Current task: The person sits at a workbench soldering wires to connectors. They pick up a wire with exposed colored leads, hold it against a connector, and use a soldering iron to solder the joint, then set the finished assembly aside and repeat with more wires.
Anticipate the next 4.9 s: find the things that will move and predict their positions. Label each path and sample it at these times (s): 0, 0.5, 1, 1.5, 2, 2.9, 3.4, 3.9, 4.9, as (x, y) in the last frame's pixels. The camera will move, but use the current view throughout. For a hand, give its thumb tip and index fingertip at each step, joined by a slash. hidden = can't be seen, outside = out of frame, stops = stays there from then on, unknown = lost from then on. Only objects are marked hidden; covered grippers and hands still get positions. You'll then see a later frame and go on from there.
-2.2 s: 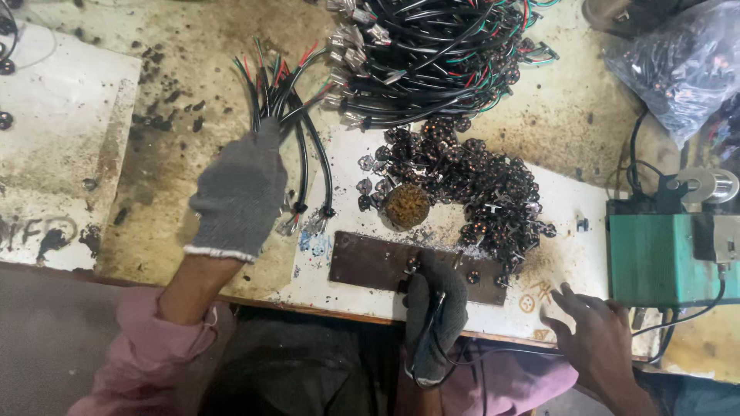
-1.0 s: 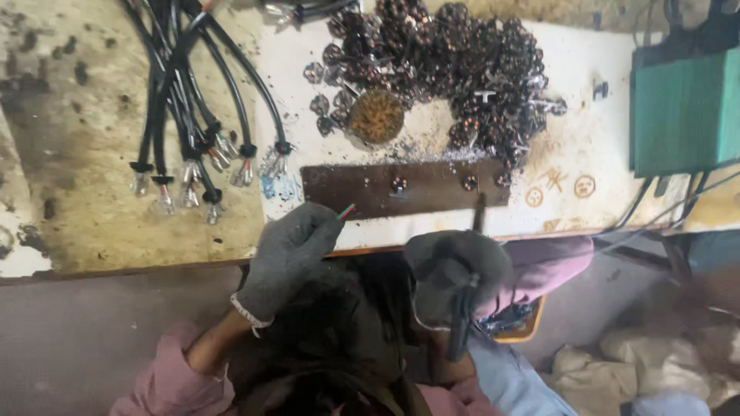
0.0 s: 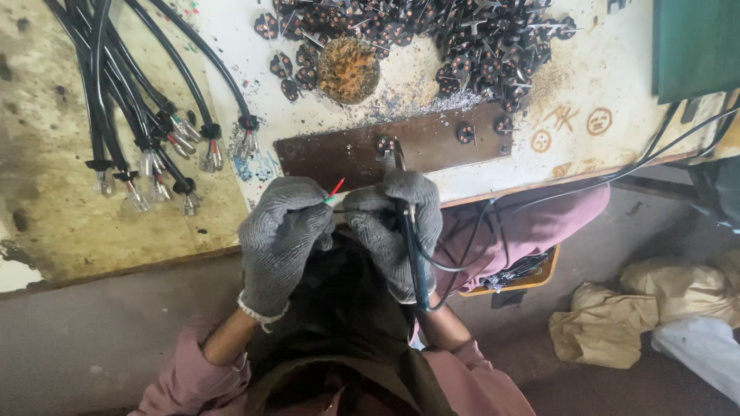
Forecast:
soldering iron with blue handle: (408, 225) (399, 248) (449, 229) (426, 221) (418, 193) (423, 229) (415, 230) (416, 230) (411, 224)
black cable with colored leads: (325, 203) (325, 221) (326, 224) (350, 222) (307, 119) (343, 170) (345, 172) (348, 178) (350, 177)
small round black connector: (385, 146) (385, 146) (385, 146) (385, 146) (384, 146) (355, 158) stops
left hand: (332, 211)/(324, 201) (322, 231)/(322, 226) (326, 233)/(326, 226) (353, 228)/(349, 217) (328, 109)/(314, 106) (345, 175)/(340, 166) (349, 178)/(343, 170) (357, 177)/(349, 166) (352, 181)/(347, 163)
right hand: (353, 216)/(377, 195) (345, 235)/(370, 203) (381, 215)/(420, 184) (368, 225)/(399, 187) (384, 165)/(408, 144) (399, 205)/(401, 191) (398, 207)/(395, 201) (393, 202)/(392, 191) (392, 199)/(389, 189)

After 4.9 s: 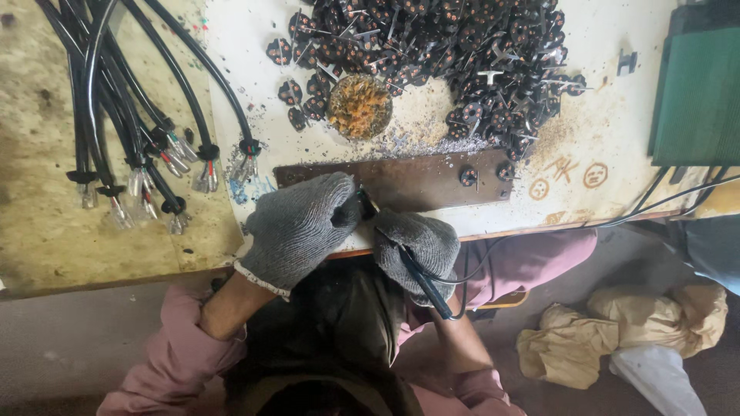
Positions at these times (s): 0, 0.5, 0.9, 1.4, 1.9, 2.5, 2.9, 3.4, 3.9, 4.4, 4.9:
soldering iron with blue handle: (405, 254) (441, 247) (435, 250) (398, 229) (438, 236) (399, 258) (418, 249) (421, 253) (430, 236) (414, 248) (393, 242)
black cable with colored leads: (349, 206) (346, 205) (344, 212) (341, 222) (332, 201) (327, 218) (333, 225) (350, 225) (321, 120) (315, 233) (339, 243)
small round black connector: (361, 194) (359, 192) (358, 200) (351, 198) (343, 196) (345, 204) (339, 199) (346, 201) (296, 81) (321, 194) (353, 212)
left hand: (351, 210)/(348, 191) (352, 208)/(345, 199) (353, 218)/(343, 212) (355, 219)/(342, 215) (334, 204)/(329, 201) (337, 219)/(335, 194) (342, 238)/(342, 221) (353, 233)/(356, 229) (318, 139)/(311, 137) (332, 233)/(327, 225) (352, 243)/(347, 231)
right hand: (387, 227)/(386, 216) (416, 229)/(411, 216) (412, 234)/(411, 225) (375, 204)/(398, 187) (385, 212)/(411, 197) (373, 223)/(373, 210) (368, 224)/(383, 208) (385, 240)/(407, 219) (400, 199)/(423, 196) (371, 218)/(386, 200) (361, 227)/(369, 197)

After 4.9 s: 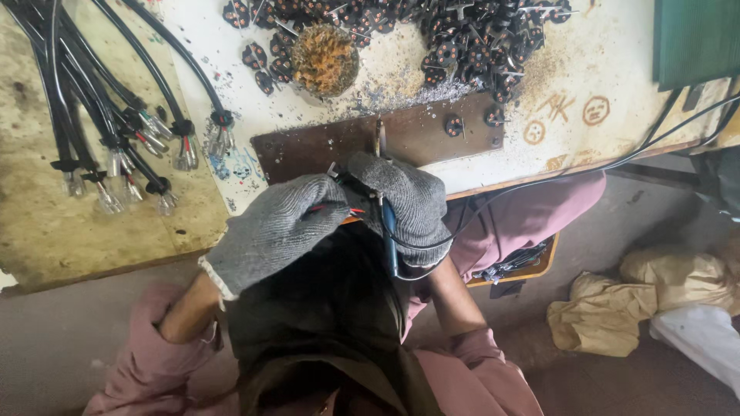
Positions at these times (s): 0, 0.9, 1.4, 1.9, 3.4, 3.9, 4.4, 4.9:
soldering iron with blue handle: (385, 206) (389, 203) (409, 230) (398, 241) (398, 244) (403, 245) (418, 224) (418, 186)
black cable with colored leads: (327, 209) (327, 174) (328, 176) (330, 189) (334, 186) (335, 193) (301, 180) (310, 164)
small round black connector: (339, 177) (346, 169) (343, 170) (343, 177) (348, 181) (347, 181) (310, 176) (319, 159)
small round black connector: (454, 126) (454, 126) (454, 126) (454, 126) (454, 126) (454, 126) (454, 126) (434, 133)
left hand: (341, 208)/(334, 197) (335, 180)/(329, 165) (332, 179)/(327, 171) (338, 182)/(334, 172) (335, 193)/(334, 177) (337, 199)/(330, 183) (312, 186)/(302, 181) (313, 171)/(300, 169)
right hand: (352, 194)/(355, 161) (344, 189)/(360, 159) (378, 212)/(383, 192) (378, 219)/(375, 212) (376, 225)/(370, 215) (374, 235)/(377, 225) (383, 204)/(384, 183) (408, 148)/(407, 129)

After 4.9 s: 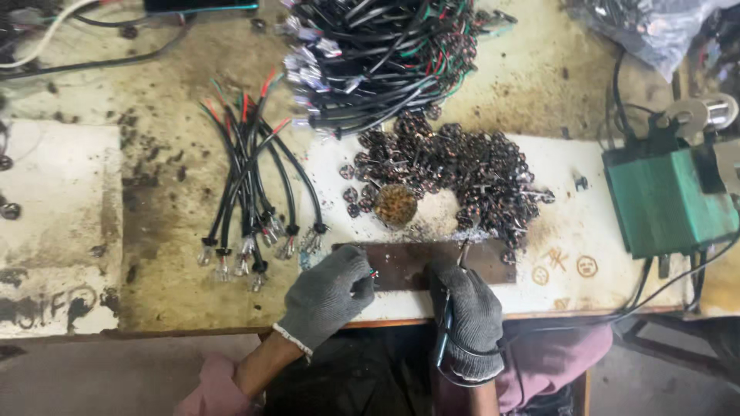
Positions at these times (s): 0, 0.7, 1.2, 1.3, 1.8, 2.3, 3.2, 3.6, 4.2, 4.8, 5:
soldering iron with blue handle: (449, 306) (459, 302) (425, 317) (430, 318) (425, 307) (451, 311) (445, 304) (420, 341) (443, 335) (430, 350) (437, 348)
black cable with colored leads: (368, 276) (366, 277) (364, 277) (364, 278) (386, 224) (417, 146) hidden hidden hidden hidden hidden
black cable with colored leads: (302, 173) (302, 173) (302, 173) (302, 173) (302, 173) hidden hidden (377, 309) (379, 314) stops
small round black connector: (375, 274) (374, 275) (372, 274) (372, 275) (408, 225) (460, 152) hidden hidden hidden hidden hidden
small round black connector: (463, 267) (443, 270) hidden hidden hidden hidden hidden (437, 264) stops
left hand: (368, 283)/(360, 279) (367, 286)/(363, 277) (367, 287)/(361, 279) (368, 282)/(364, 274) (377, 301)/(376, 283) (388, 245)/(372, 209) (262, 216)/(243, 188) (368, 339)/(364, 332) (373, 324)/(372, 311) stops
right hand: (443, 276)/(443, 261) (430, 280)/(452, 257) (435, 290)/(431, 261) (433, 278)/(436, 258) (408, 288)/(419, 273) (432, 278)/(438, 257) (428, 276)/(435, 259) (410, 301)/(409, 302) (399, 326)/(416, 308) (387, 333)/(415, 307) (388, 336)/(412, 315)

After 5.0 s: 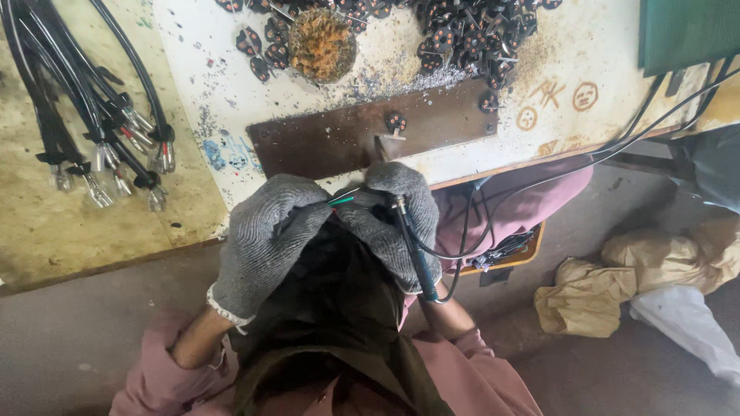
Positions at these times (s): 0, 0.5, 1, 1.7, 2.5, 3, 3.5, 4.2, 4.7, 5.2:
soldering iron with blue handle: (405, 220) (415, 216) (427, 213) (438, 172) (410, 217) (398, 223) (401, 222) (397, 221) (479, 219) (419, 183)
black cable with colored leads: (326, 205) (339, 214) (316, 224) (271, 140) (335, 155) (336, 162) (339, 165) (337, 166) (323, 164) (329, 172)
small round black connector: (395, 121) (395, 121) (395, 121) (392, 135) (350, 144) (352, 145) (353, 145) (351, 146) (337, 149) (343, 155)
left hand: (320, 208)/(318, 195) (337, 222)/(334, 210) (355, 213)/(350, 203) (302, 122)/(289, 118) (338, 163)/(335, 151) (344, 164)/(341, 148) (346, 169)/(344, 145) (340, 171)/(341, 146) (329, 171)/(325, 159) (335, 178)/(333, 164)
right hand: (347, 216)/(371, 189) (357, 215)/(392, 174) (369, 212)/(413, 178) (401, 147)/(420, 125) (385, 196)/(389, 188) (380, 191)/(376, 192) (379, 200)/(374, 190) (373, 203)/(372, 188) (461, 184)/(452, 170) (398, 161)/(396, 160)

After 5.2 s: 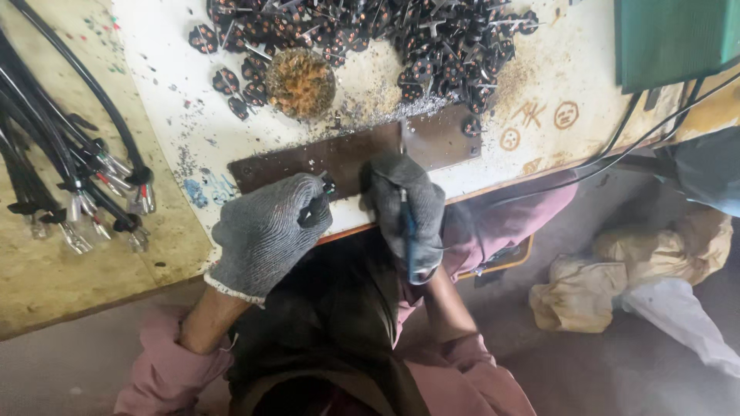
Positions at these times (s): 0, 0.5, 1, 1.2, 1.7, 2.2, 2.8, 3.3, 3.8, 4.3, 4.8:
soldering iron with blue handle: (406, 206) (391, 221) (391, 220) (388, 225) (396, 217) (413, 216) (397, 219) (373, 211) (376, 217) (375, 210) (378, 209)
black cable with colored leads: (314, 201) (277, 201) (313, 209) (307, 204) (318, 204) (262, 160) (287, 190) (317, 218) (308, 189) (318, 186) (321, 185)
small round black connector: (327, 185) (283, 174) (327, 180) (319, 172) (330, 180) (252, 126) (284, 141) (330, 188) (332, 187) stops
left hand: (321, 206)/(318, 193) (289, 192)/(280, 182) (312, 216)/(310, 205) (310, 210)/(305, 200) (318, 211)/(313, 204) (276, 165)/(266, 161) (297, 190)/(287, 183) (322, 217)/(317, 205) (315, 195)/(311, 182) stops
right hand: (384, 184)/(382, 183) (341, 205)/(354, 189) (330, 218)/(353, 188) (337, 215)/(360, 188) (342, 210)/(370, 173) (358, 189)/(376, 175) (347, 198)/(365, 178) (330, 205)/(343, 172) (335, 194)/(351, 167) (327, 201)/(345, 174) (331, 200)/(349, 170)

